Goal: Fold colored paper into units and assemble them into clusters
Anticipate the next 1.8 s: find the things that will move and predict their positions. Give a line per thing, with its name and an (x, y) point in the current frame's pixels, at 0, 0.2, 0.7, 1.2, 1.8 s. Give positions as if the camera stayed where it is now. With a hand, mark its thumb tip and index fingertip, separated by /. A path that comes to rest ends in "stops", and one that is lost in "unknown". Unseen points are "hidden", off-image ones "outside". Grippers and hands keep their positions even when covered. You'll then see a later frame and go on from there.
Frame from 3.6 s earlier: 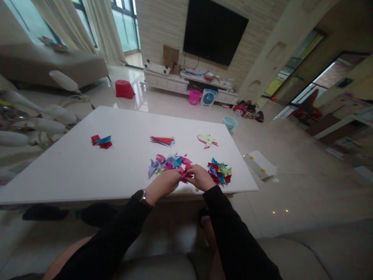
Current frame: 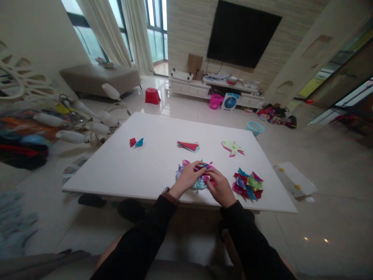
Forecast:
left hand: (206, 168)/(207, 165) (205, 169)/(207, 169) (209, 173)/(210, 171) (208, 175)/(209, 175) (203, 169)/(203, 170)
right hand: (207, 178)/(200, 174) (209, 178)/(203, 173) (214, 172)/(213, 175) (212, 174)/(211, 176) (210, 178)/(209, 179)

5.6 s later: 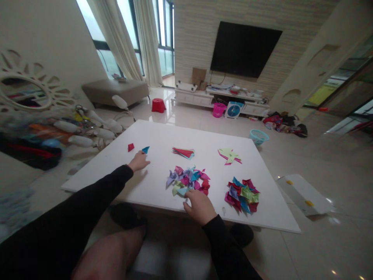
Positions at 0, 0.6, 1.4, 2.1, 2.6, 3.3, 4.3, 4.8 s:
blue folded paper unit: hidden (206, 180) (198, 183) (193, 180) (193, 179) (193, 180) (261, 185) (262, 200)
right hand: (186, 202)/(184, 199) (210, 184)/(206, 181) (200, 185)/(198, 185) (195, 183)/(194, 185) (193, 186)/(191, 188) (195, 187)/(194, 190) (260, 187)/(259, 189) (266, 203)/(267, 205)

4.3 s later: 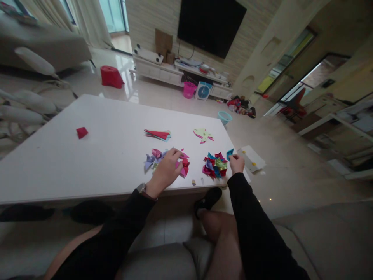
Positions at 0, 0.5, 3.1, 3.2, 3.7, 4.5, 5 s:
blue folded paper unit: (230, 154) (230, 166) (229, 170) stops
red folded paper unit: (82, 133) (82, 133) hidden (143, 150) (165, 156) (172, 157) (172, 158)
left hand: (181, 161)/(186, 158) (178, 162)/(182, 159) (105, 135)/(108, 133) (119, 138)/(122, 136) (164, 149)/(166, 146) (169, 156)/(169, 153) (169, 158)/(171, 155)
right hand: (228, 157)/(228, 158) (231, 168)/(232, 170) unknown

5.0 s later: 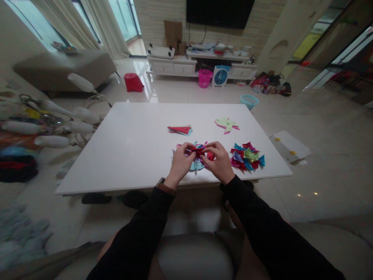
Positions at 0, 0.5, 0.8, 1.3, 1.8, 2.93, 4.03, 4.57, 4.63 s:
red folded paper unit: (198, 152) (199, 152) (201, 154) (202, 155) (203, 158) (257, 154) stops
left hand: (195, 152)/(196, 149) (199, 155)/(200, 148) (199, 157)/(202, 156) (200, 158)/(201, 159) (201, 157)/(202, 159) (195, 154)/(198, 152) (210, 151)/(216, 145) (199, 147)/(199, 139) (193, 149)/(190, 140)
right hand: (202, 155)/(201, 154) (204, 154)/(202, 156) (202, 156)/(201, 158) (203, 157)/(202, 160) (202, 159)/(202, 162) (256, 147)/(256, 147) (194, 161)/(196, 142) (206, 149)/(211, 132) (209, 147)/(215, 133)

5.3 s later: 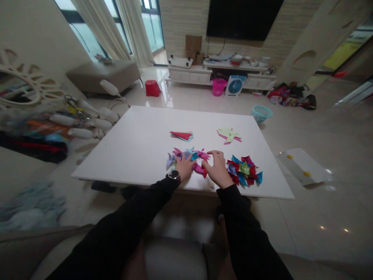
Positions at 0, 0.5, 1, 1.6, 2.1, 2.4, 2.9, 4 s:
bunch of pastel paper cranes: (179, 159) (143, 149) (121, 147) stops
teal and pink paper cranes: (200, 155) (200, 155) (200, 155) (192, 151) (143, 143) (136, 141) stops
magenta and red paper cranes: (200, 170) (200, 170) (200, 170) (200, 170) (200, 170) (197, 166) (171, 159) (139, 141)
left hand: (192, 169)/(197, 161) (152, 158)/(156, 151) (135, 155)/(125, 142) (201, 157)/(204, 153) (151, 150)/(152, 140) (200, 175)/(208, 166) (177, 170)/(182, 164) (216, 178)/(223, 161)
right hand: (204, 161)/(206, 154) (197, 162)/(198, 157) (193, 163)/(195, 158) (203, 155)/(204, 152) (202, 155)/(203, 152) (205, 151)/(207, 148) (209, 149)/(211, 147) (239, 160)/(242, 158)

